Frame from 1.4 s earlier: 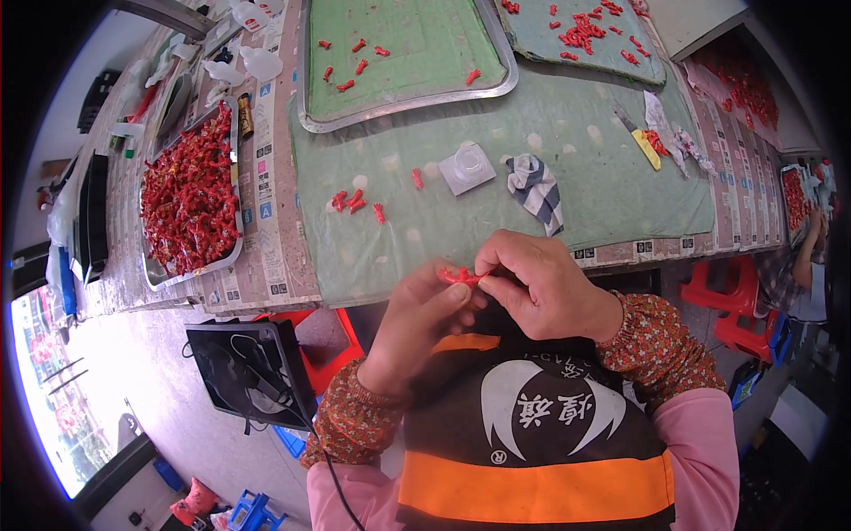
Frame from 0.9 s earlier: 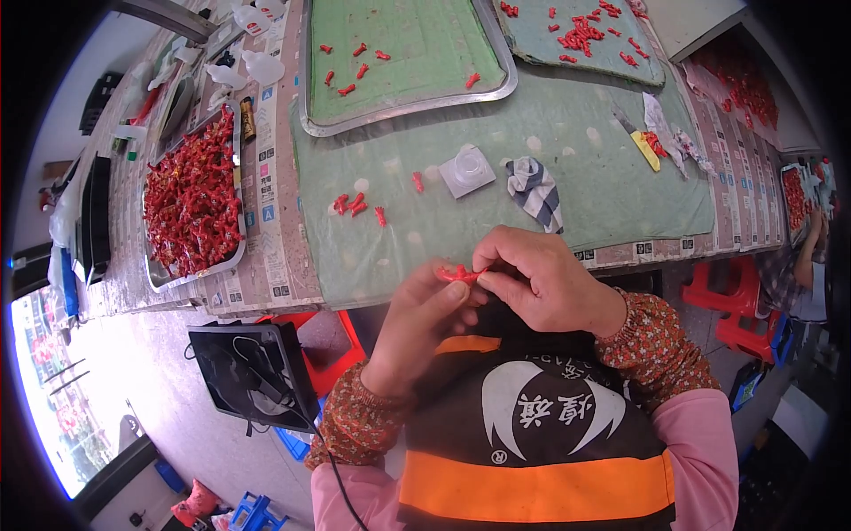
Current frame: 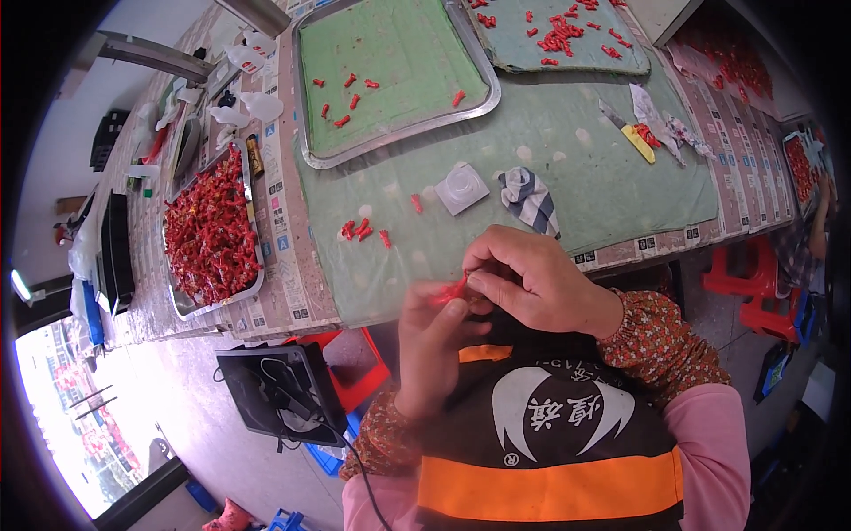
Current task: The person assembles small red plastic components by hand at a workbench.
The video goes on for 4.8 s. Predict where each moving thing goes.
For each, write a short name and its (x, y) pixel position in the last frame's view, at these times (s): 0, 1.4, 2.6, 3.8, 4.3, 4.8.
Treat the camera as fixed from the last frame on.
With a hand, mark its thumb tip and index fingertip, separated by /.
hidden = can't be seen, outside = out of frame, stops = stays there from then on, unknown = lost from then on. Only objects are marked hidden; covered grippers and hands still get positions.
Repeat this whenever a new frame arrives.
red plastic figure body: (646, 134) (646, 134) hidden (638, 137) (534, 271) (485, 284)
left hand: (455, 302)/(451, 287) (458, 293)/(447, 291) (257, 279)/(237, 275) (465, 304)/(468, 298) (507, 285)/(538, 273) (480, 294)/(492, 285)
right hand: (481, 279)/(480, 269) (478, 286)/(479, 278) (642, 121)/(645, 116) (638, 140)/(648, 133) (544, 275)/(550, 266) (532, 272)/(522, 269)

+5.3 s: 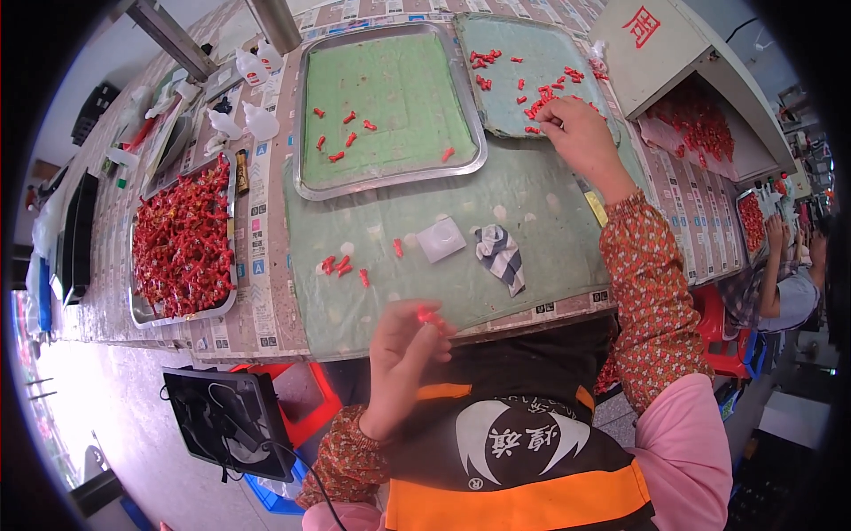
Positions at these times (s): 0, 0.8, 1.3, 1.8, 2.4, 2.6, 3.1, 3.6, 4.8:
red plastic figure body: (429, 317) (429, 313) (441, 316) (436, 316) (435, 314) (435, 315) (438, 313) (442, 317) (455, 324)
small red plastic limb piece: hidden (531, 184) (505, 251) (491, 263) (471, 297) (469, 303) (468, 309) (468, 314) hidden
left hand: (432, 329)/(433, 305) (430, 326)/(433, 304) (436, 323)/(442, 305) (435, 321)/(439, 304) (455, 317)/(444, 302) (456, 319)/(451, 299) (459, 317)/(457, 307) (461, 321)/(460, 309) (447, 324)/(448, 316)
right hand: (548, 122)/(547, 116) (537, 170)/(524, 168) (513, 244)/(512, 242) (501, 259)/(498, 257) (483, 290)/(482, 291) (481, 294)/(480, 296) (482, 301)/(478, 303) (482, 305)/(476, 306) (599, 196)/(607, 184)

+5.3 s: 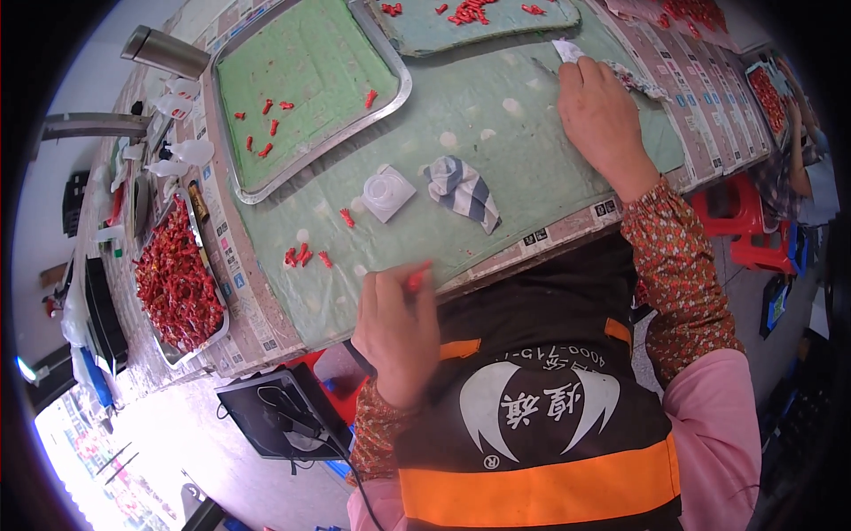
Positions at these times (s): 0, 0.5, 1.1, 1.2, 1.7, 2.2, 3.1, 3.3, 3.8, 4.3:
red plastic figure body: (415, 281) (414, 290) (406, 310) (400, 314) (387, 320) (390, 323) (398, 320) stops
small red plastic limb piece: hidden (423, 270) (422, 288) (416, 291) hidden hidden hidden hidden hidden hidden
yellow utility knife: (551, 73) (501, 266) (474, 299) (470, 300) (451, 300) (446, 303) hidden hidden hidden hidden
left hand: (422, 276)/(415, 275) (421, 279)/(416, 278) (417, 295)/(408, 303) (413, 296)/(405, 309) (406, 296)/(400, 315) (405, 295)/(401, 313) (412, 299)/(407, 307) (406, 295)/(401, 311) stops
right hand: (566, 88)/(570, 79) (508, 276)/(514, 257) (478, 319)/(486, 296) (473, 320)/(481, 298) (456, 323)/(465, 300) (453, 325)/(455, 300) (445, 331)/(451, 309) (448, 330)/(453, 308) (450, 331)/(455, 307) (449, 341)/(443, 310)

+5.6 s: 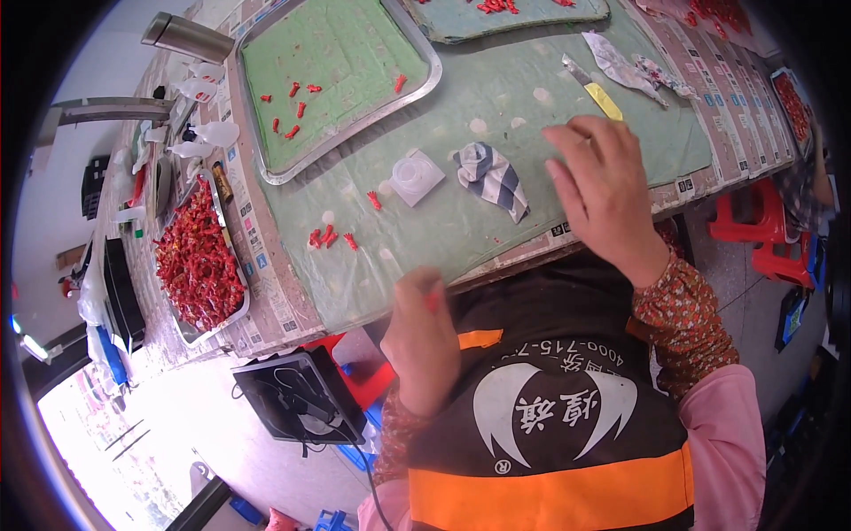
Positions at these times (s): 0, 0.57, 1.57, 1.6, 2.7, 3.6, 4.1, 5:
red plastic figure body: (433, 300) (407, 306) (414, 305) (414, 305) (414, 277) (406, 275) (410, 279) (413, 273)
small red plastic limb piece: hidden (435, 296) (452, 289) (452, 290) (428, 165) (450, 158) (427, 161) (430, 260)
left hand: (435, 285)/(427, 277) (427, 298)/(433, 291) (438, 290)/(442, 282) (437, 291)/(442, 283) (429, 287)/(426, 257) (407, 284)/(408, 255) (412, 288)/(413, 263) (416, 284)/(410, 262)
right hand: (569, 152)/(568, 122) (458, 295)/(445, 287) (461, 284)/(467, 285) (462, 285)/(468, 287) (443, 153)/(443, 147) (457, 146)/(466, 155) (442, 148)/(445, 145) (439, 250)/(451, 251)

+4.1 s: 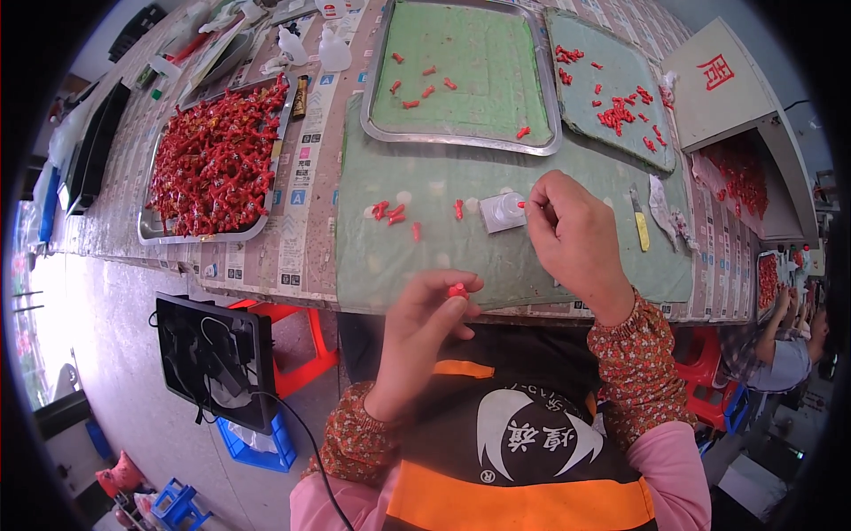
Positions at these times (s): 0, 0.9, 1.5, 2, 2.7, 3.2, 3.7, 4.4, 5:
red plastic figure body: (457, 291) (459, 288) (458, 304) (463, 308) (476, 322) (476, 320) (476, 321) (477, 320) (477, 284)
small red plastic limb piece: (521, 204) (496, 282) (476, 306) (478, 303) hidden hidden hidden hidden (490, 284)
left hand: (458, 299)/(465, 279) (459, 298)/(458, 277) (464, 309)/(444, 299) (466, 313)/(449, 307) (466, 313)/(470, 310) (464, 314)/(471, 309) unknown
right hand: (537, 203)/(545, 202) (511, 278)/(515, 283) (485, 308)/(491, 315) (483, 309)/(489, 312) (486, 315)/(496, 318) (487, 315)/(496, 318) (487, 315)/(496, 318) (487, 313)/(496, 317) (511, 293)/(510, 283)

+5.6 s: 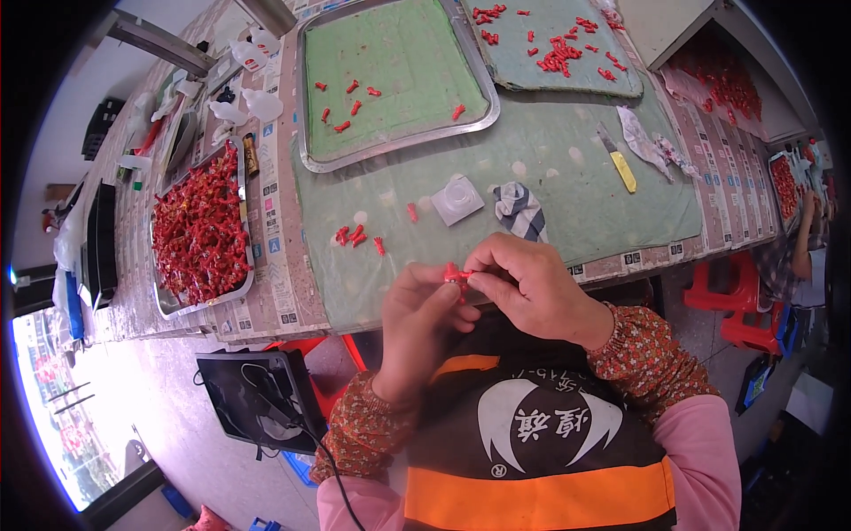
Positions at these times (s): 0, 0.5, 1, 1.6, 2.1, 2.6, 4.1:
red plastic figure body: (455, 277) (459, 279) (459, 279) (459, 279) (460, 279) (460, 278) (447, 319)
small red plastic limb piece: (467, 275) (469, 279) (469, 279) (469, 279) (470, 280) (470, 279) (456, 308)
right hand: (478, 278)/(480, 270) (481, 280)/(484, 275) (480, 284)/(488, 279) (481, 283)/(488, 279) (482, 285)/(490, 280) (481, 283)/(491, 279) (459, 319)/(449, 306)

